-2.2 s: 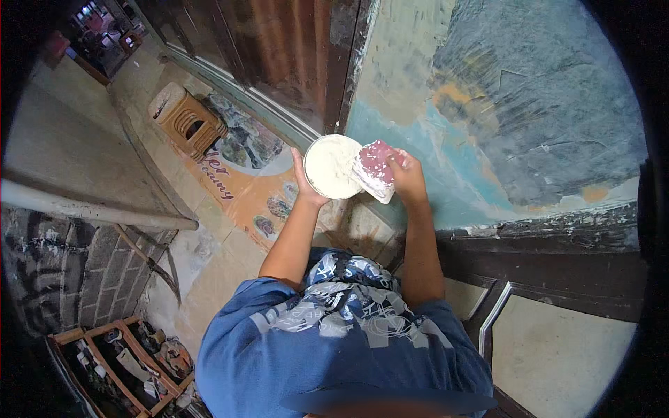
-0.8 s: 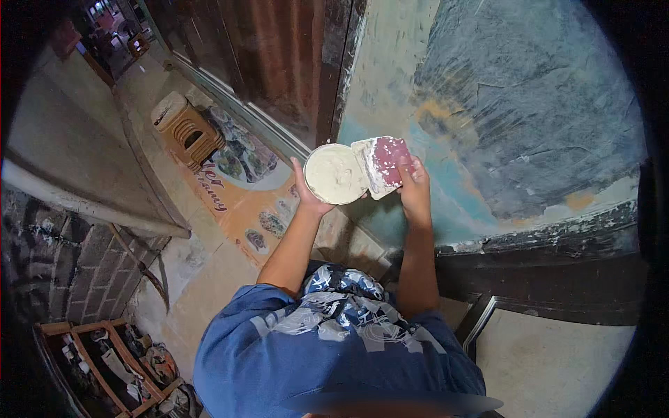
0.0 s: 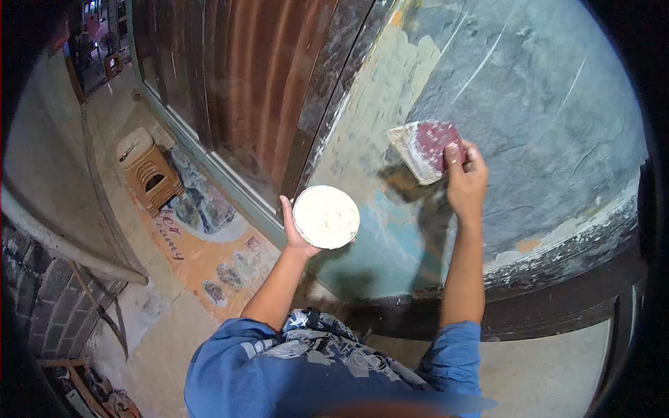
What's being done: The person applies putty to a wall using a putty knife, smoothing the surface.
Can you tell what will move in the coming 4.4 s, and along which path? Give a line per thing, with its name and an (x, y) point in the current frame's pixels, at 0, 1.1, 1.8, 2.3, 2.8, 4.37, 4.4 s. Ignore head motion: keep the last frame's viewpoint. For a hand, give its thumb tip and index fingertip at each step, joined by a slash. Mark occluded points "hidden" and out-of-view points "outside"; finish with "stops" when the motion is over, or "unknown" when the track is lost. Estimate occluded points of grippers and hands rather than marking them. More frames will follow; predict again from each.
round tub of white putty: (325, 217) (287, 197) (282, 190) (280, 191) (276, 192) (266, 202) (266, 203)
red plastic putty scraper: (426, 148) (434, 14) (443, 8) (431, 17) (445, 9) outside outside
left hand: (278, 196)/(326, 188) (239, 181)/(284, 168) (233, 174)/(281, 160) (231, 175)/(276, 161) (228, 177)/(275, 162) (218, 188)/(264, 172) (217, 189)/(263, 173)
right hand: (449, 143)/(446, 140) (446, 1)/outside outside (448, 3)/(455, 1) outside outside outside

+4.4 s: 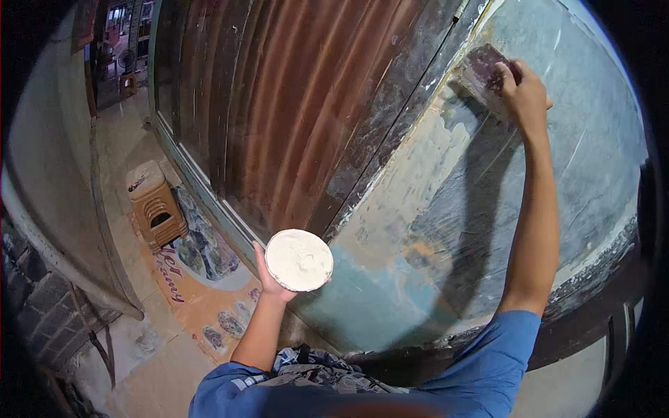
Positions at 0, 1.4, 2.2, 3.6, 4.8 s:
round tub of white putty: (299, 261) (294, 267) (291, 269) (397, 238) (399, 199)
red plastic putty scraper: (484, 76) (465, 86) (468, 85) (447, 217) (485, 109)
left hand: (251, 243)/(297, 231) (245, 251)/(292, 239) (241, 254)/(288, 240) (338, 195)/(411, 200) (345, 154)/(410, 165)
right hand: (496, 64)/(499, 61) (478, 74)/(484, 72) (483, 74)/(488, 70) (458, 198)/(458, 205) (501, 97)/(502, 96)

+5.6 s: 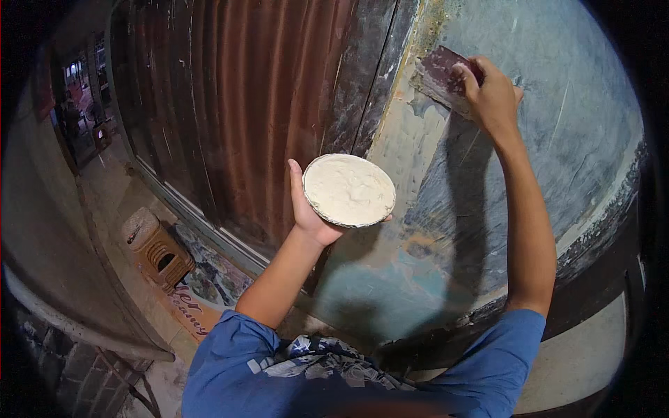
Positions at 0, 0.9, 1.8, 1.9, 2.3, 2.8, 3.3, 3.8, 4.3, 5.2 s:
round tub of white putty: (349, 190) (343, 195) (331, 198) (329, 198) (320, 192) (320, 192) (321, 196) (317, 196) (320, 198) (358, 222)
red plastic putty scraper: (444, 79) (448, 71) (441, 74) (426, 90) (429, 86) (438, 89) (446, 69) (460, 62) (451, 55) (417, 200)
right hand: (457, 68)/(462, 65) (461, 62)/(466, 58) (452, 61)/(457, 59) (440, 75)/(447, 72) (445, 70)/(451, 64) (451, 72)/(460, 69) (456, 57)/(463, 53) (466, 54)/(471, 52) (463, 45)/(468, 43) (420, 177)/(425, 184)

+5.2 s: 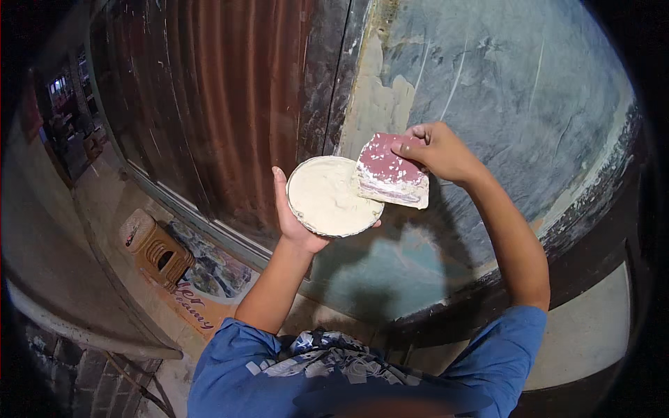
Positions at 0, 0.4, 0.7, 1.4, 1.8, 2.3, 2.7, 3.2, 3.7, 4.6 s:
round tub of white putty: (333, 196) (359, 209) (374, 209) (349, 173) (334, 168) (328, 166) (326, 167) (322, 168) (316, 169) (318, 171)
red plastic putty scraper: (393, 170) (422, 179) (436, 169) (416, 66) (408, 61) (411, 57) (414, 49) (418, 35) (411, 48) (412, 51)
left hand: (273, 166)/(342, 156) (297, 177)/(367, 169) (312, 179)/(381, 172) (288, 148)/(350, 138) (276, 146)/(334, 132) (271, 146)/(327, 133) (270, 145)/(326, 132) (266, 149)/(322, 134) (259, 150)/(317, 136) (262, 153)/(317, 139)
right hand: (394, 147)/(401, 154) (429, 156)/(432, 162) (449, 150)/(448, 154) (426, 55)/(431, 49) (419, 47)/(425, 40) (423, 40)/(429, 36) (425, 34)/(433, 28) (428, 22)/(435, 19) (423, 28)/(432, 22) (421, 35)/(429, 30)

